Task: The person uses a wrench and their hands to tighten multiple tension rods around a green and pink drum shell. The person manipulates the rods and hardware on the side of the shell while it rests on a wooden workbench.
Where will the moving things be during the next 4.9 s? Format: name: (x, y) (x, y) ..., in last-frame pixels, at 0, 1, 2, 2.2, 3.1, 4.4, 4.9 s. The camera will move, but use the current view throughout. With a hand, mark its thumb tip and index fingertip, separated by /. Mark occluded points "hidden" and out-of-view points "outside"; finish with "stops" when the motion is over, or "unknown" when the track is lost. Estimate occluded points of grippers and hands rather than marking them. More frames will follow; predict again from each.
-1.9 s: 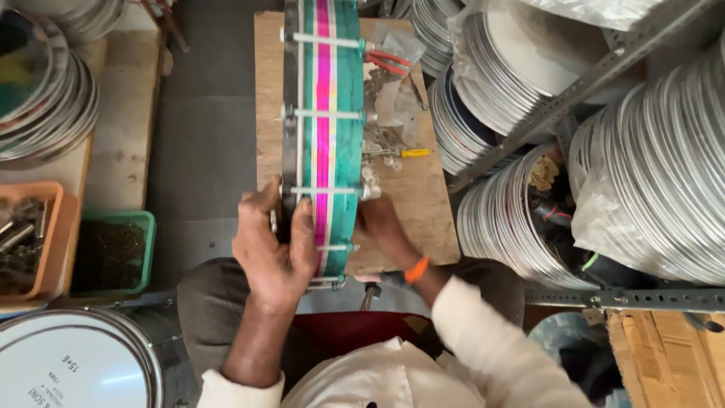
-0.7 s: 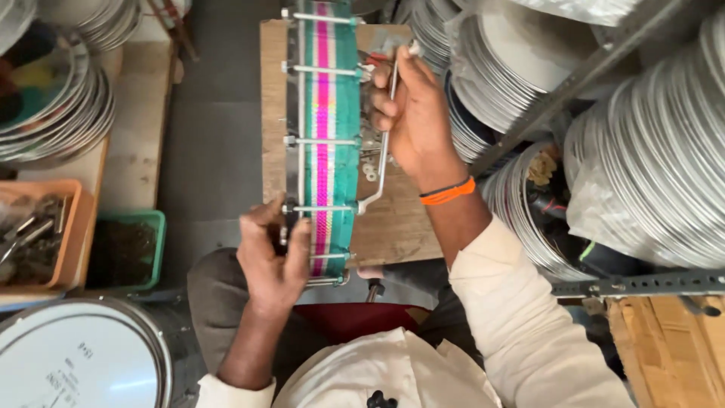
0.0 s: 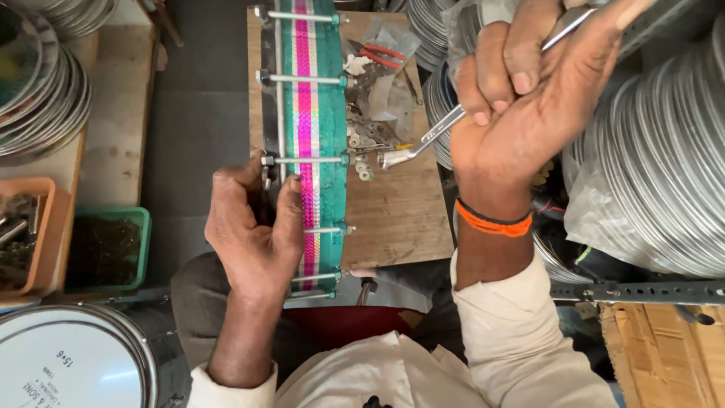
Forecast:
green and pink drum shell: (304, 142) (310, 144) (306, 140) (308, 137) (298, 156) (312, 140) (294, 141)
long offset ring wrench: (498, 82) (383, 113) (454, 120) (408, 50) (388, 237) (348, 55) (352, 96)
small open-end spanner: (266, 181) (270, 182) (266, 186) (268, 182) (260, 221) (288, 251) (241, 197)
left hand: (294, 178)/(265, 169) (290, 176)/(265, 157) (291, 177)/(268, 161) (291, 175)/(269, 158) (293, 220)/(260, 203) (319, 244)/(283, 231) (282, 191)/(235, 165)
right hand: (619, 27)/(570, 8) (398, 63)/(394, 78) (503, 72)/(512, 73) outside (401, 231)/(383, 253) (313, 110)/(303, 83) (360, 112)/(338, 113)

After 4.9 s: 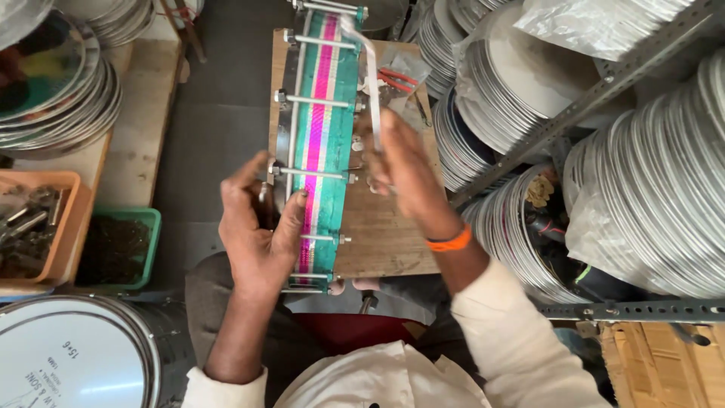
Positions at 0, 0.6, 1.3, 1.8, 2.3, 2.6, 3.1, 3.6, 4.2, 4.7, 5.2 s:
green and pink drum shell: (318, 145) (320, 142) (328, 143) (332, 138) (322, 135) (327, 134) (315, 129) (325, 134) (323, 139) (322, 133) (317, 135)
long offset ring wrench: (375, 108) (440, 150) (407, 100) (389, 194) (453, 153) (399, 73) (378, 121) (370, 130) (368, 134) (384, 211) (424, 57)
small open-end spanner: (265, 193) (265, 192) (275, 203) (286, 159) (277, 166) (266, 181) (190, 110) (248, 88) (244, 48) (240, 17) (215, 47)
left hand: (303, 190)/(263, 163) (302, 194)/(268, 165) (301, 203)/(269, 167) (309, 161)/(278, 119) (301, 170)/(270, 130) (292, 184)/(268, 147) (146, 95)/(207, 123) (215, 53)/(259, 93) (261, 25)/(279, 78) (243, 5)/(263, 62) (281, 39)/(293, 81)
right hand: (381, 123)/(360, 122) (459, 140)/(444, 132) (411, 110)/(414, 57) (376, 246)/(381, 214) (536, 181)/(544, 158) outside/(406, 5) (380, 85)/(369, 96) (378, 97)/(368, 113) (373, 105)/(365, 121) (377, 281)/(386, 278) outside/(467, 11)

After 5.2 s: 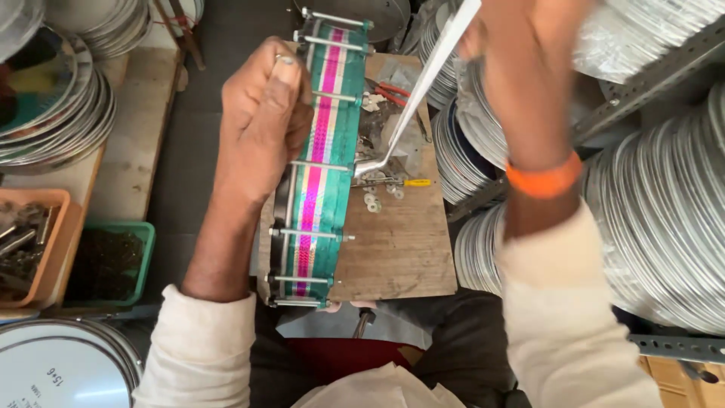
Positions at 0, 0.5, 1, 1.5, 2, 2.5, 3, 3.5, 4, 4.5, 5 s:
green and pink drum shell: (319, 159) (330, 151) (327, 177) (327, 177) (329, 185) (332, 184) (324, 189) (327, 197) (327, 190) (327, 191) (327, 184)
long offset ring wrench: (425, 82) (370, 237) (367, 258) (369, 269) (352, 282) (355, 281) (359, 292) (360, 289) (363, 286) (434, 231) (374, 227)
small open-end spanner: (222, 75) (196, 104) (171, 133) (225, 96) (253, 90) (264, 100) (269, 113) (252, 162) (235, 134) (238, 140) (245, 131)
left hand: (287, 68)/(297, 106) (288, 81)/(303, 121) (125, 103)/(196, 164) (180, 59)/(231, 117) (223, 53)/(254, 115) (243, 63)/(263, 125) (263, 54)/(286, 97) (207, 124)/(247, 159) (167, 85)/(242, 141) (151, 103)/(257, 145) (240, 96)/(275, 148)
right hand: (479, 19)/(467, 39) (374, 258)/(368, 280) (374, 257)/(366, 280) (376, 270)/(364, 285) (363, 290)/(362, 306) (364, 291)/(364, 305) (366, 295)/(358, 310) (368, 290)/(361, 306) (373, 286)/(365, 301) (399, 229)/(404, 229) (377, 208)/(375, 194)

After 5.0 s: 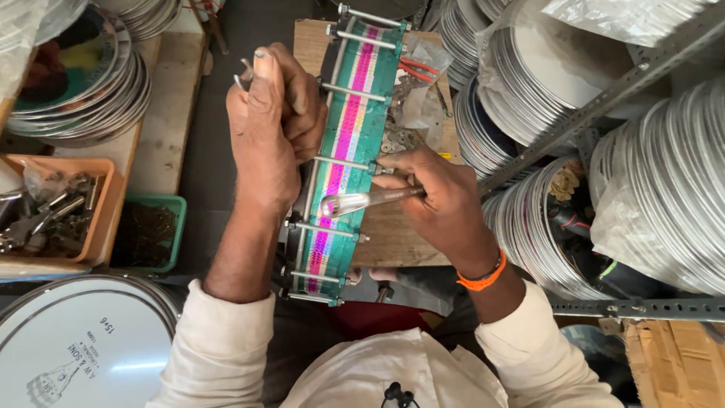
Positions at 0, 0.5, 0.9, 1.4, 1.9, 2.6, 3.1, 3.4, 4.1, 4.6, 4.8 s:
green and pink drum shell: (344, 154) (340, 151) (341, 149) (341, 149) (344, 151) (337, 160) (347, 163) (353, 149) (345, 146) (352, 138) (343, 145)
long offset ring wrench: (391, 196) (436, 155) (493, 179) (496, 156) (505, 150) (482, 129) (433, 108) (402, 177) (471, 84) (394, 224) (394, 252)
small open-end spanner: (266, 96) (257, 91) (253, 90) (252, 102) (272, 97) (258, 214) (289, 221) (306, 202) (301, 212) (306, 211) (300, 211)
left hand: (260, 60)/(294, 115) (257, 59)/(296, 114) (243, 53)/(288, 108) (171, 53)/(263, 83) (241, 51)/(275, 96) (303, 182)/(285, 154) (319, 191)/(289, 145) (325, 175)/(300, 135) (320, 181)/(296, 135) stops
right hand: (393, 177)/(391, 163) (416, 172)/(417, 168) (482, 184)/(473, 176) (476, 169)/(473, 159) (495, 163)/(481, 164) (472, 124)/(465, 130) (449, 121)/(446, 78) (388, 202)/(387, 201) (539, 60)/(516, 83) (393, 251)/(392, 264) (384, 341)/(410, 324)

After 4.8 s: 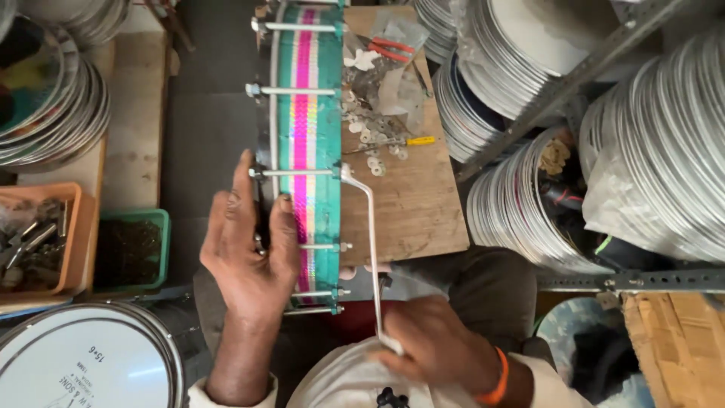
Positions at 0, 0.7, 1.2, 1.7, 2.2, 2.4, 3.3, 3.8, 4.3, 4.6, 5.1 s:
green and pink drum shell: (301, 153) (309, 169) (314, 166) (300, 171) (301, 157) (297, 147) (285, 145) (293, 141) (289, 147) (286, 136) (291, 142)
long offset ring wrench: (374, 258) (396, 92) (374, 240) (438, 132) (340, 68) (333, 59) (438, 123) (395, 106) (353, 178) (366, 220) (426, 90)
small open-end spanner: (258, 236) (264, 256) (262, 251) (274, 312) (291, 292) (258, 269) (246, 236) (248, 242) (252, 206) (252, 207) (258, 208)
left hand: (279, 200)/(244, 158) (287, 214)/(251, 175) (291, 214)/(260, 172) (300, 269)/(260, 239) (308, 265)/(274, 245) (285, 236)/(250, 204) (278, 200)/(234, 168) (280, 204)/(238, 171) (275, 177)/(237, 144) (277, 173)/(235, 138) (281, 176)/(240, 142)
right hand: (371, 354)/(396, 333) (414, 18)/(408, 40) (381, 259)/(371, 274) (423, 149)/(388, 158) (305, 107)/(294, 122) (304, 89)/(288, 103) (456, 109)/(424, 101) (397, 112)/(402, 65) (350, 221)/(339, 196) (363, 284)/(363, 234) (471, 47)/(479, 23)

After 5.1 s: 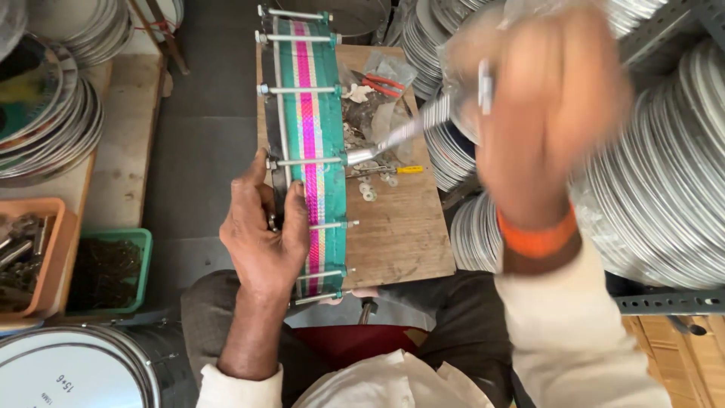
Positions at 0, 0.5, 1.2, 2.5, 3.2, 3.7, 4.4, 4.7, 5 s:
green and pink drum shell: (307, 156) (313, 152) (308, 163) (322, 183) (311, 191) (318, 181) (315, 178) (317, 180) (314, 174)
long offset ring wrench: (431, 117) (362, 192) (402, 80) (452, 280) (504, 162) (492, 129) (459, 155) (406, 112) (367, 218)
small open-end spanner: (273, 215) (277, 226) (272, 246) (291, 304) (284, 301) (281, 267) (278, 271) (280, 268) (275, 251)
left hand: (296, 187)/(261, 154) (299, 197)/(267, 166) (298, 214)/(262, 182) (312, 275)/(277, 254) (306, 265)/(263, 232) (305, 225)/(261, 187) (300, 227)/(262, 196) (302, 229)/(265, 198) (297, 218)/(263, 190)
right hand: (471, 82)/(477, 63) (378, 188)/(362, 194) (454, 19)/(454, 19) (549, 341)/(515, 329) (651, 122)/(576, 119) (628, 102)/(586, 63) (611, 147)/(580, 101) (440, 12)/(426, 19) (346, 260)/(350, 248)

